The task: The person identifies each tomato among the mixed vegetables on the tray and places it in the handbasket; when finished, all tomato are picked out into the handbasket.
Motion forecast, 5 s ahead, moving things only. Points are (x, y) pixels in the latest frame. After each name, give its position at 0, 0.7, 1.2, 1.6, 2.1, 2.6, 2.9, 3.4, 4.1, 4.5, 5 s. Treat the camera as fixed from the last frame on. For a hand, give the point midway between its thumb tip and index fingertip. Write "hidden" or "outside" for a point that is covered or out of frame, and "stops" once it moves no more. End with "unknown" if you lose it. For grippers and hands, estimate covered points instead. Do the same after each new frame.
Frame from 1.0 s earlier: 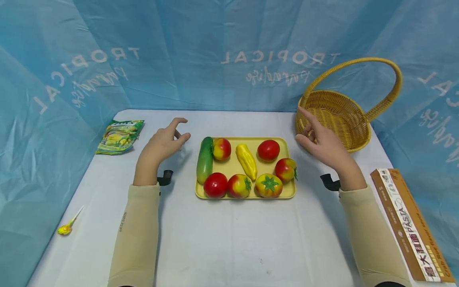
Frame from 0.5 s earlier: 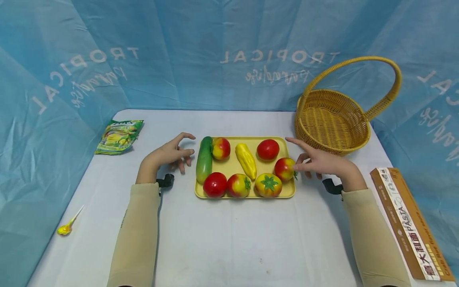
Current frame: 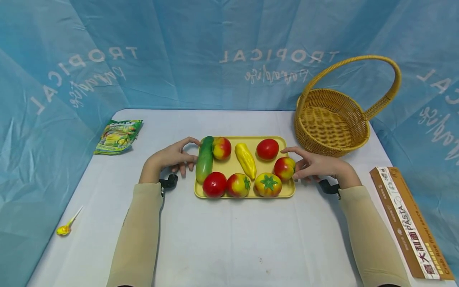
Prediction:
red and yellow tomato: (285, 168) (284, 168) (284, 168) (283, 167) (283, 165) (291, 150) (311, 128) (338, 108) (336, 112) (335, 113) (321, 121)
right hand: (282, 165) (279, 167) (278, 168) (277, 167) (278, 165) (285, 149) (303, 127) (329, 107) stops

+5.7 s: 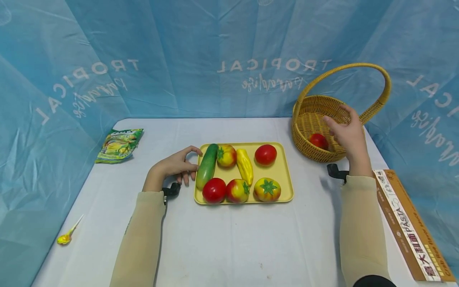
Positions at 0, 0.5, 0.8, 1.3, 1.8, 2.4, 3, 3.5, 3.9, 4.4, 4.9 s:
red and yellow tomato: (265, 155) (265, 155) (265, 155) (265, 155) (265, 155) (266, 155) (266, 156) (266, 156) (265, 156) (271, 146) (290, 134)
right hand: (327, 111) (319, 104) (302, 109) (278, 126) (267, 142) (263, 149) (260, 153) (259, 154) (260, 155) (266, 145) (286, 132)

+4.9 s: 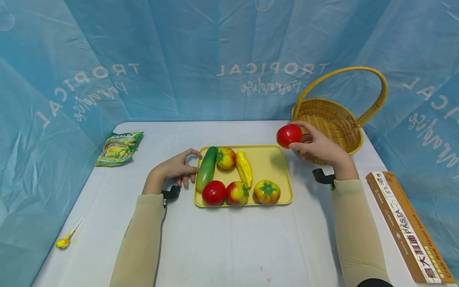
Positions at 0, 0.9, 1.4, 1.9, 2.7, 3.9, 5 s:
red and yellow tomato: (289, 136) (323, 123) (330, 124) (329, 124) (316, 132) stops
right hand: (285, 134) (319, 120) (326, 120) (326, 120) (313, 117) (262, 176) (260, 190)

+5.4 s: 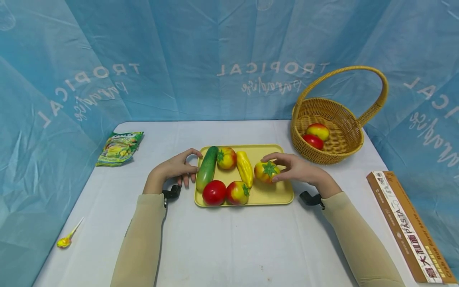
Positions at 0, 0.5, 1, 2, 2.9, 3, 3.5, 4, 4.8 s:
red and yellow tomato: (267, 172) (280, 144) (310, 125) (329, 127) (337, 145) stops
right hand: (261, 171) (276, 142) (305, 121) (323, 122) (328, 119) (328, 119) (319, 115) (293, 122) (252, 148)

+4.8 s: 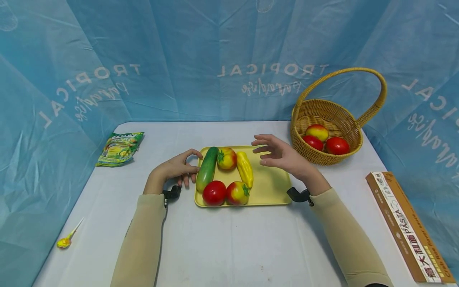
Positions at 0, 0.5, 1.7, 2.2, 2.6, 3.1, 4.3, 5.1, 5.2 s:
red and yellow tomato: (237, 193) (237, 193) (237, 193) (238, 193) (237, 193) (238, 193) (257, 162) (298, 136) (301, 135)
right hand: (252, 149) (237, 168) (230, 190) (230, 192) (229, 192) (229, 192) (252, 159) (294, 132) (296, 131)

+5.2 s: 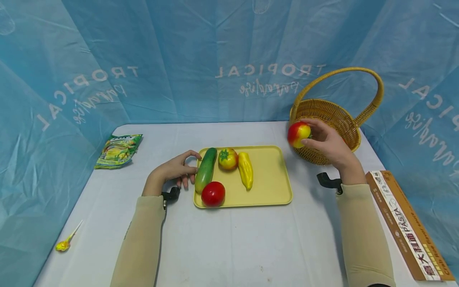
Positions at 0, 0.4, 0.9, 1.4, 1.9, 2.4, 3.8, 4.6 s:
red and yellow tomato: (299, 135) (308, 132) (313, 131) (318, 131) (319, 131) (329, 132) stops
right hand: (294, 131) (302, 128) (310, 123) (312, 126) (314, 124) (319, 120) (255, 127) (225, 142)

